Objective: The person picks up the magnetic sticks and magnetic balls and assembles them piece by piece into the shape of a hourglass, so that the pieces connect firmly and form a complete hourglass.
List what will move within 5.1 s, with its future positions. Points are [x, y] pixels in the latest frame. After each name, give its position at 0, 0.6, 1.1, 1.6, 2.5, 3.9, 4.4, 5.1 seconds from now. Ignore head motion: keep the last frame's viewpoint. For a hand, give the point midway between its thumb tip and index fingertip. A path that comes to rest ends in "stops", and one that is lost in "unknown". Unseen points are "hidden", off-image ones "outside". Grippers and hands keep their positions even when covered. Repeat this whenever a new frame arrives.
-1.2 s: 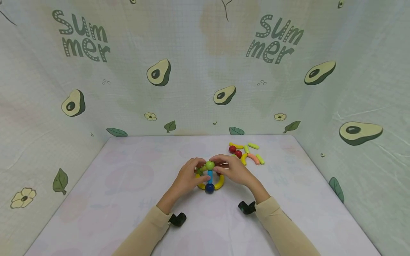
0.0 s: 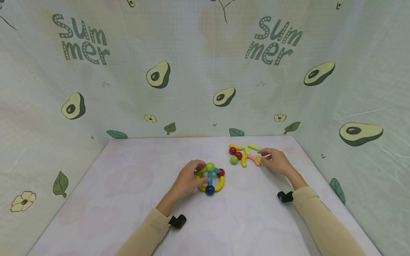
light green magnetic stick: [259, 161] [260, 159] [263, 162] [263, 163] [235, 152] [212, 161] stops
left hand: [209, 175] [209, 175] [209, 174] [209, 174] [210, 170] [209, 170] [209, 170] [212, 160]
right hand: [263, 158] [261, 160] [265, 164] [266, 163] [236, 152] [213, 161] stops

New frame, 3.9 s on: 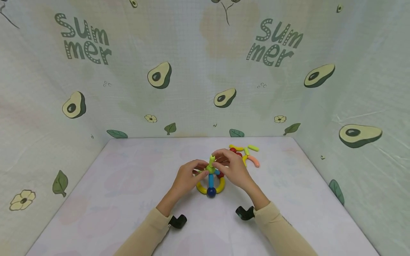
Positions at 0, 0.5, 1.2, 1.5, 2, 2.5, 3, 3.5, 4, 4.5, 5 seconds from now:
green magnetic ball: [234, 161] [234, 161] [234, 161] [234, 161] [234, 161] [234, 161] [233, 163] [224, 151] [215, 151] [212, 151] [207, 152]
left hand: [209, 171] [209, 170] [212, 160] stops
right hand: [213, 162] [213, 161] [214, 161] [216, 160] [235, 156] [235, 162] [234, 165] [226, 154] [217, 154] [214, 155] [211, 155]

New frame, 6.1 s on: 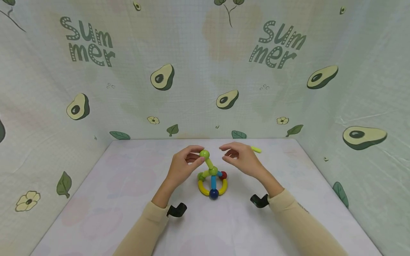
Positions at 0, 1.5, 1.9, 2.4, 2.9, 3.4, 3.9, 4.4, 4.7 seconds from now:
light green magnetic stick: [256, 149] [258, 152] [260, 148] [240, 147] [223, 152] [219, 155] [216, 158] [214, 161] [214, 161]
right hand: [223, 155] [258, 153] [260, 149] [241, 148] [224, 154] [219, 157] [217, 160] [214, 162] [215, 163]

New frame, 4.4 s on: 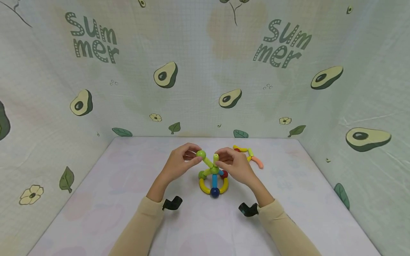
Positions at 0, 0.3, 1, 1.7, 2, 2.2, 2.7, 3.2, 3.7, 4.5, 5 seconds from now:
red magnetic ball: [242, 157] [242, 157] [242, 157] [242, 157] [242, 157] [242, 157] [242, 158] [239, 156] [226, 149] [215, 152] [215, 151]
right hand: [216, 161] [217, 161] [216, 162] [236, 158] [240, 159] [241, 158] [242, 161] [239, 158] [227, 150] [215, 155] [216, 154]

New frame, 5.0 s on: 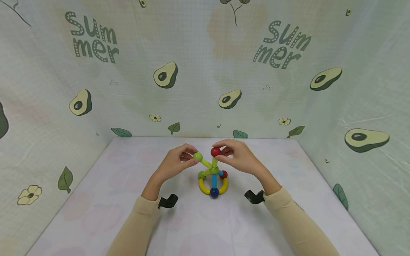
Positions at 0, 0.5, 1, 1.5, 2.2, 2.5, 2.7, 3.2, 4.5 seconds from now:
pink curved magnetic stick: hidden hidden hidden [257, 162] [256, 162] [256, 162] [256, 164] [257, 165] [219, 137]
right hand: [216, 155] [232, 154] [252, 158] [256, 162] [255, 164] [256, 165] [256, 166] [258, 167] [217, 138]

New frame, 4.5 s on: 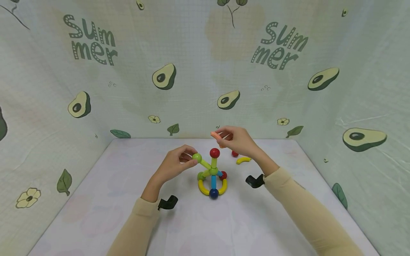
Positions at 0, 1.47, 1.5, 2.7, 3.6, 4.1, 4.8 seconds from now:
red magnetic ball: [215, 153] [223, 155] [223, 155] [222, 156] [222, 150] [219, 149] [217, 148]
pink curved magnetic stick: [218, 138] [210, 145] [210, 145] [209, 150] [209, 148] [206, 149] [204, 150]
right hand: [216, 139] [209, 147] [209, 148] [213, 153] [222, 151] stops

